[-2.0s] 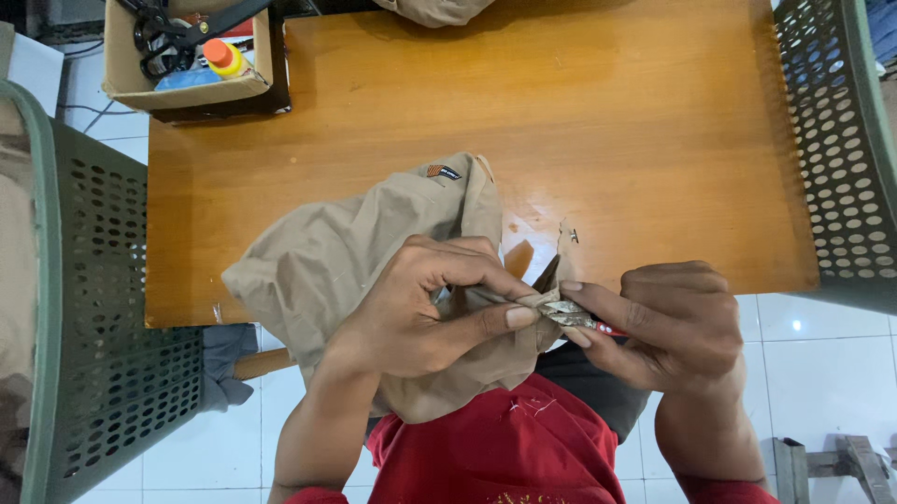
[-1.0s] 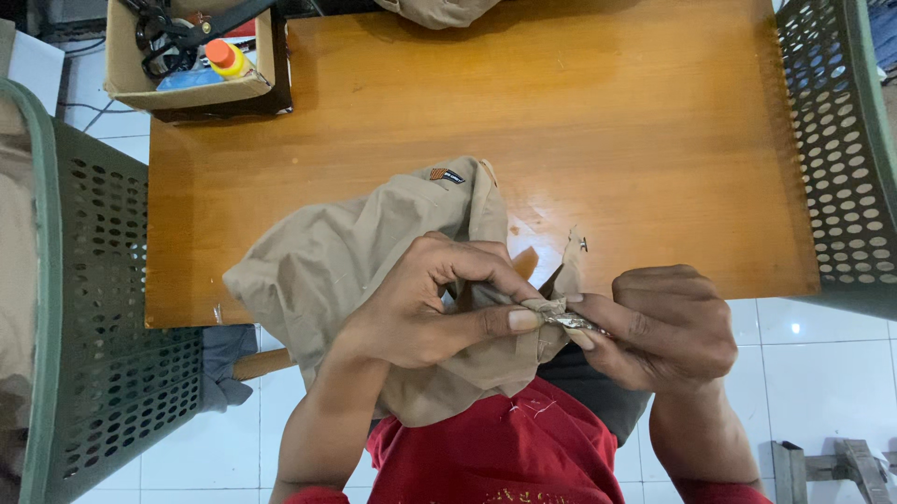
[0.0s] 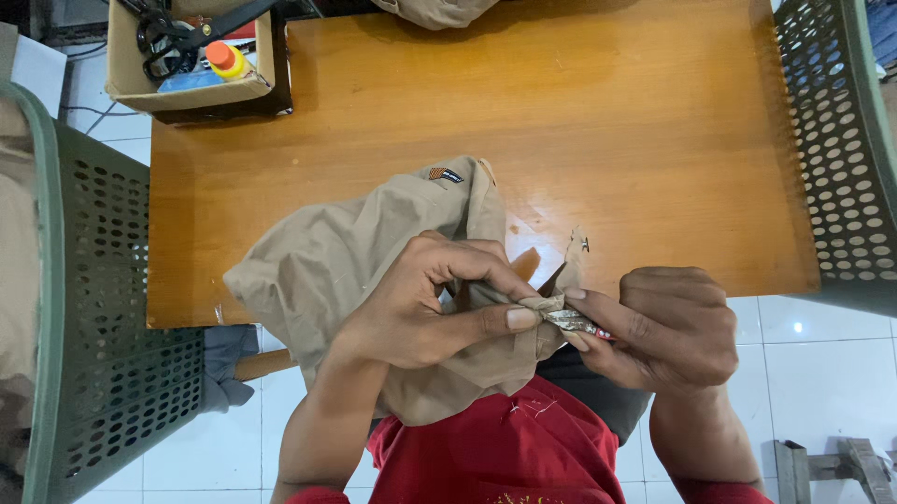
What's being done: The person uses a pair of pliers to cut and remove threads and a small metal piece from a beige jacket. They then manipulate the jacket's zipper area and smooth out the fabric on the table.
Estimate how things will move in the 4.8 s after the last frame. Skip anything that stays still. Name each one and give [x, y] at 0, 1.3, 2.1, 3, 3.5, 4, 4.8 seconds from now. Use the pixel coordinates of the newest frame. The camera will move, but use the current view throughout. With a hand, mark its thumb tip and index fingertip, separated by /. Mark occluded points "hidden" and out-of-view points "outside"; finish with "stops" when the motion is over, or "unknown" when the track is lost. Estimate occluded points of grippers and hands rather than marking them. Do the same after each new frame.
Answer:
red-handled thread snips: [597, 330] [597, 330] [593, 330] [598, 336] [632, 363] [654, 358] [609, 337]
left hand: [536, 319]/[542, 307] [532, 320]/[537, 305] [531, 321]/[541, 306] [534, 323]/[540, 311] [541, 323]/[542, 309] [525, 306]/[520, 296] [519, 302]/[524, 285]
right hand: [580, 333]/[577, 297] [582, 334]/[576, 297] [578, 334]/[574, 304] [575, 341]/[576, 306] [557, 361]/[594, 300] [609, 306]/[607, 314] [538, 314]/[555, 270]

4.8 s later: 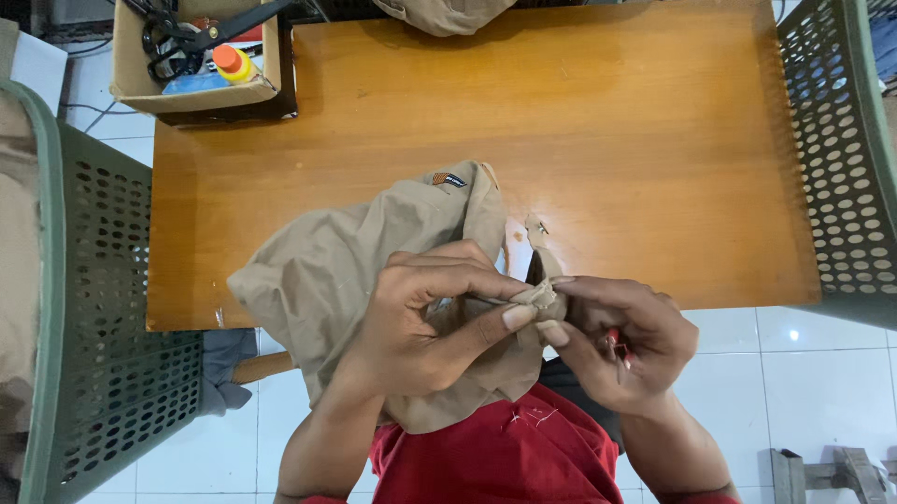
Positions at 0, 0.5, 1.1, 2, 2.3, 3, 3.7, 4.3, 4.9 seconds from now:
red-handled thread snips: [617, 347] [602, 330] [574, 333] [589, 335] [543, 350] [539, 368] [570, 333] [572, 331] [578, 328]
left hand: [529, 312]/[534, 295] [512, 295]/[525, 274] [506, 278]/[510, 269] [518, 278]/[520, 240] [512, 268]/[508, 253] [498, 286]/[509, 266] [507, 293]/[510, 264] [510, 289]/[512, 259] [509, 286]/[514, 257]
right hand: [545, 323]/[563, 279] [525, 303]/[552, 283] [527, 275]/[531, 271] [523, 311]/[545, 286] [506, 299]/[509, 291] [513, 308]/[509, 312] [533, 327]/[565, 322] [536, 325]/[574, 327] [542, 317]/[578, 328]

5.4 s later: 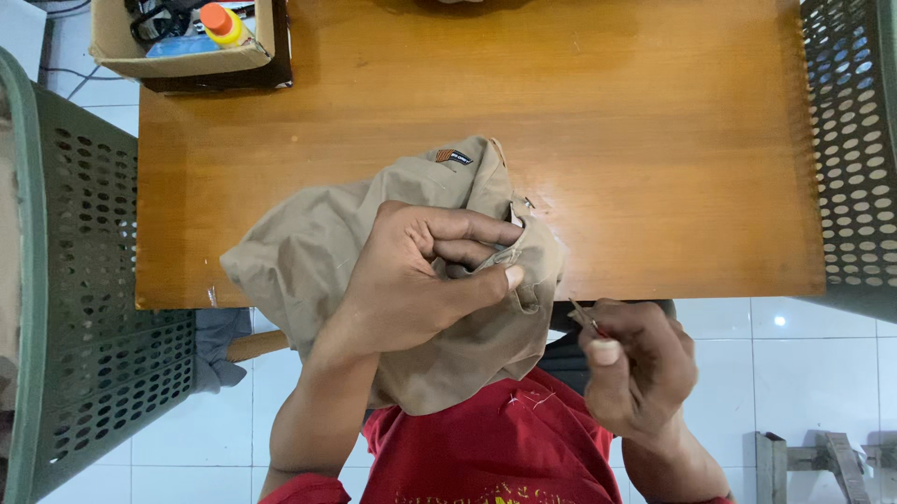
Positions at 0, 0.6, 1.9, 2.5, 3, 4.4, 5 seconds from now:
red-handled thread snips: [596, 328] [571, 318] [595, 324] [599, 328] [612, 315] [578, 306] [595, 298]
left hand: [517, 272]/[523, 238] [526, 278]/[530, 242] [526, 272]/[528, 237] [531, 264]/[536, 234] [536, 268]/[535, 192] [530, 261]/[529, 196] [524, 255]/[528, 197]
right hand: [601, 343]/[598, 333] [585, 304]/[574, 351] [625, 303]/[584, 330] [567, 277]/[562, 281] [562, 284]/[564, 290] [569, 313]/[584, 286] [594, 307]/[600, 275]

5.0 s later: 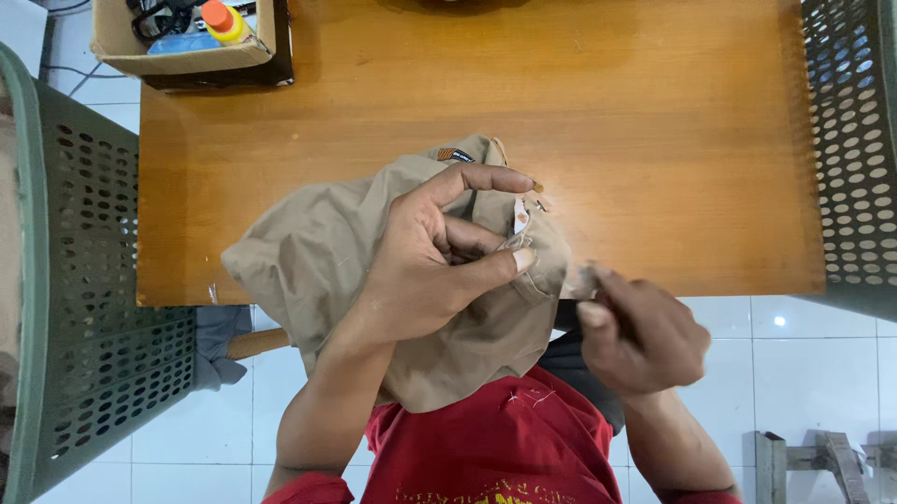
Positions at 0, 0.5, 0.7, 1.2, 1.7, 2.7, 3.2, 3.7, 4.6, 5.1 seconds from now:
red-handled thread snips: [596, 295] [588, 301] [612, 303] [636, 298] [568, 327] [599, 267] [630, 240] [652, 255] [605, 297] [588, 291]
left hand: [526, 251]/[529, 194] [530, 247]/[539, 194] [520, 244]/[531, 253] [511, 260]/[520, 210] [505, 253]/[525, 154] [503, 262]/[542, 184] [525, 268]/[514, 228] [516, 272]/[527, 262] [538, 264]/[533, 262] [547, 272]/[537, 270]
right hand: [595, 304]/[601, 273] [547, 268]/[547, 260] [565, 274]/[573, 288] [578, 288]/[576, 295] [537, 272]/[527, 259] [535, 260]/[519, 236] [549, 247]/[551, 233] [567, 267]/[572, 255] [581, 288]/[604, 247] [577, 289]/[586, 258]

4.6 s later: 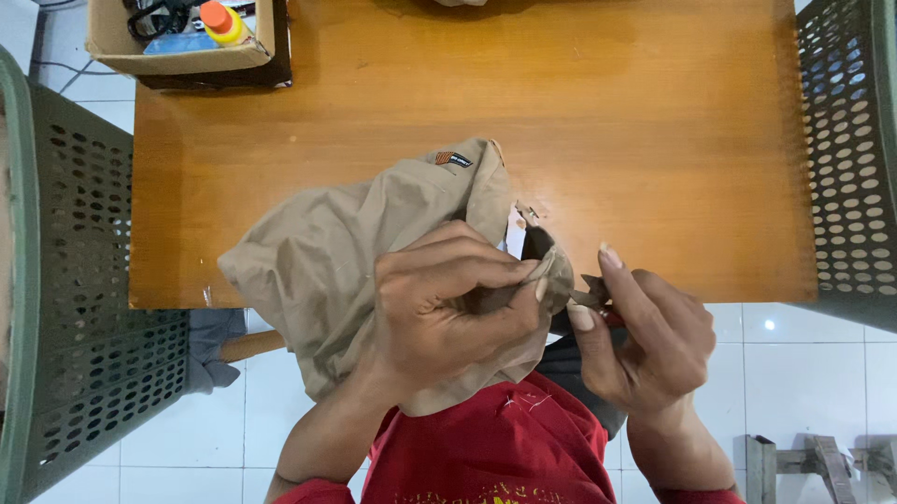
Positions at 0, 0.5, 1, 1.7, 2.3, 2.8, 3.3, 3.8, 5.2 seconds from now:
red-handled thread snips: [605, 307] [589, 300] [588, 298] [599, 300] [633, 305] [598, 308] [630, 352] [603, 310] [609, 317]
left hand: [540, 274]/[536, 272] [550, 282]/[540, 280] [549, 284]/[542, 278] [545, 278]/[542, 276] [536, 269]/[534, 260] [537, 266]/[535, 266] [516, 257]/[518, 245] [517, 242]/[519, 233] [521, 262]/[498, 218]
right hand: [582, 297]/[606, 256] [577, 298]/[587, 267] [578, 293]/[583, 271] [589, 294]/[602, 266] [602, 301]/[614, 256] [559, 262]/[567, 256] [579, 378]/[595, 367] [534, 301]/[557, 289] [565, 281]/[567, 283]

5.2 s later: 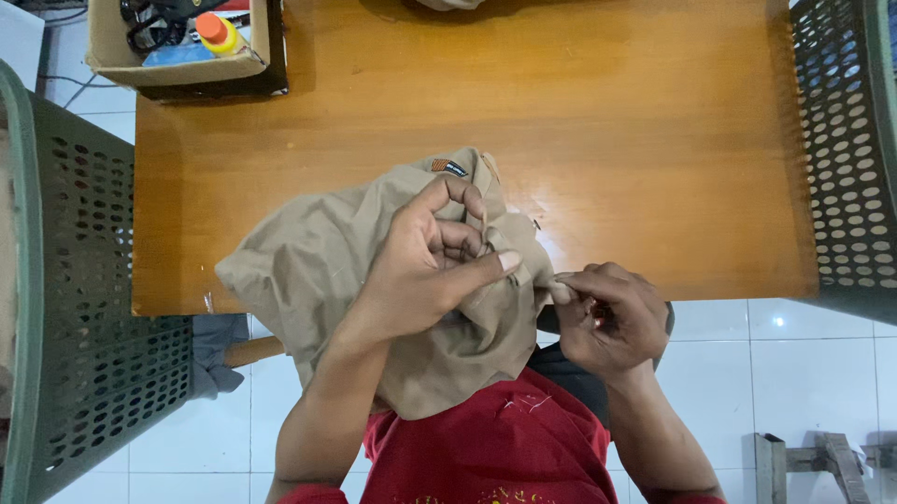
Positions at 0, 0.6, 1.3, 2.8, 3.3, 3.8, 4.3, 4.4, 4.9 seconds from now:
beige garment: [390, 283] [382, 282] [385, 292] [407, 292] [380, 292] [373, 292] stops
red-handled thread snips: [600, 315] [624, 290] [625, 262] [637, 224] [634, 256] [581, 290] [589, 321] [576, 321] [582, 307]
left hand: [510, 262]/[487, 219] [513, 287]/[489, 244] [478, 328]/[491, 276] [328, 208]/[357, 169] [513, 280]/[509, 260] [465, 286]/[470, 263] [519, 268]/[509, 275] [519, 268]/[485, 301] [524, 267]/[513, 274]
right hand: [556, 280]/[558, 282] [569, 294]/[585, 266] [583, 282]/[569, 262] [560, 268]/[588, 230] [531, 281]/[573, 219] [506, 292]/[511, 291] [531, 282]/[554, 268] [538, 275]/[550, 269] [549, 255]/[543, 265]

